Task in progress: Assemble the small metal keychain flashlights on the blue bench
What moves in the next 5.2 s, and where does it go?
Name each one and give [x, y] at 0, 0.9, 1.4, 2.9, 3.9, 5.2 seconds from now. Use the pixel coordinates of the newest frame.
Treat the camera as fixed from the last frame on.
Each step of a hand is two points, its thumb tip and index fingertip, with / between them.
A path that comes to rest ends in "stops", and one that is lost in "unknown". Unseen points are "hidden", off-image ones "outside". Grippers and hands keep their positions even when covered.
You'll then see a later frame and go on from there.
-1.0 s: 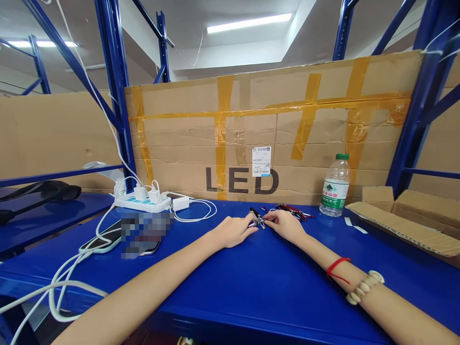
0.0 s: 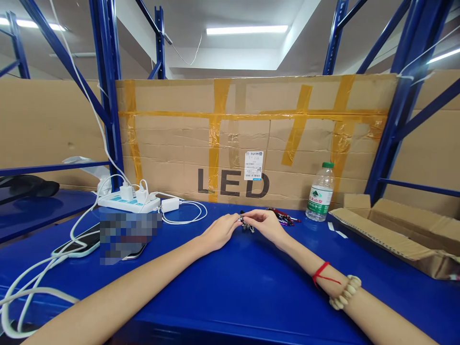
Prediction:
right hand: [243, 219]/[240, 217] [245, 218]/[241, 219] [246, 226]/[245, 228] [240, 229]/[243, 232] stops

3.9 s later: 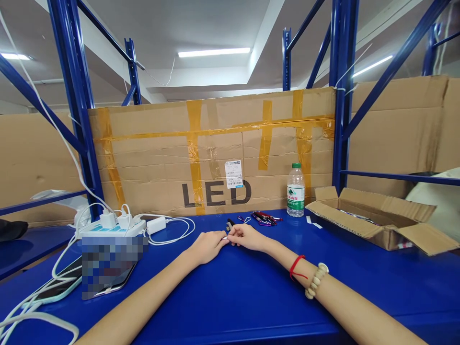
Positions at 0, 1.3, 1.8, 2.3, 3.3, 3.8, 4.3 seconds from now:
right hand: [226, 239]/[230, 241] [227, 237]/[228, 242] [226, 237]/[226, 240] [227, 236]/[227, 234] [228, 233]/[226, 231] [230, 229]/[229, 225] [235, 224]/[233, 220]

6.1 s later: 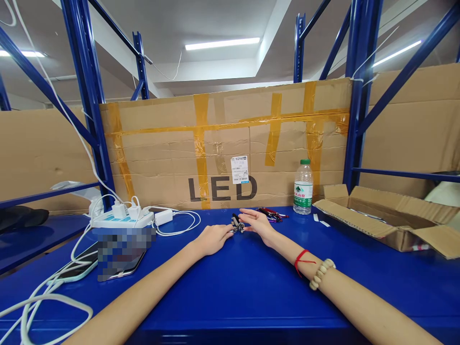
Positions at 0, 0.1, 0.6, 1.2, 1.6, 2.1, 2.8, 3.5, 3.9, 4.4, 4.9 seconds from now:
right hand: [240, 216]/[239, 210] [240, 216]/[239, 210] [241, 217]/[239, 211] [239, 215]/[237, 213] [242, 214]/[237, 213] [239, 217]/[237, 214] [240, 210]/[249, 223] [234, 225]/[246, 239] [240, 242]/[249, 242] stops

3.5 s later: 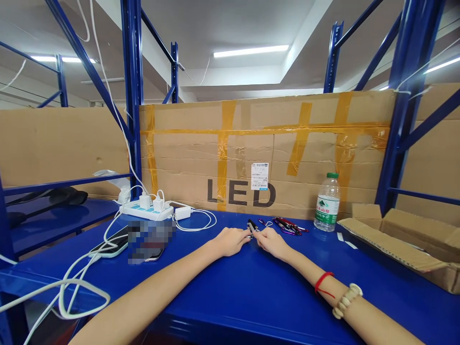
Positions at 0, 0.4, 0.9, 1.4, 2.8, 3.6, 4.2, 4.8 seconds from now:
right hand: [253, 230]/[264, 246] [258, 248]/[268, 250] [260, 250]/[269, 250] [260, 249]/[268, 249] [255, 242]/[258, 246] [249, 232]/[251, 232] stops

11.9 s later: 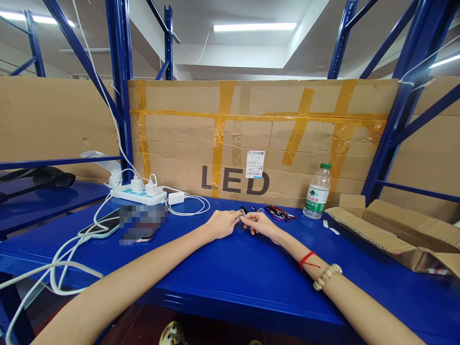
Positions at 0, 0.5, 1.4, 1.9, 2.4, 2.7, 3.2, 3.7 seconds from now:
right hand: [240, 218]/[243, 224] [240, 217]/[241, 223] [240, 217]/[241, 218] [242, 216]/[240, 215] [242, 221]/[245, 223] stops

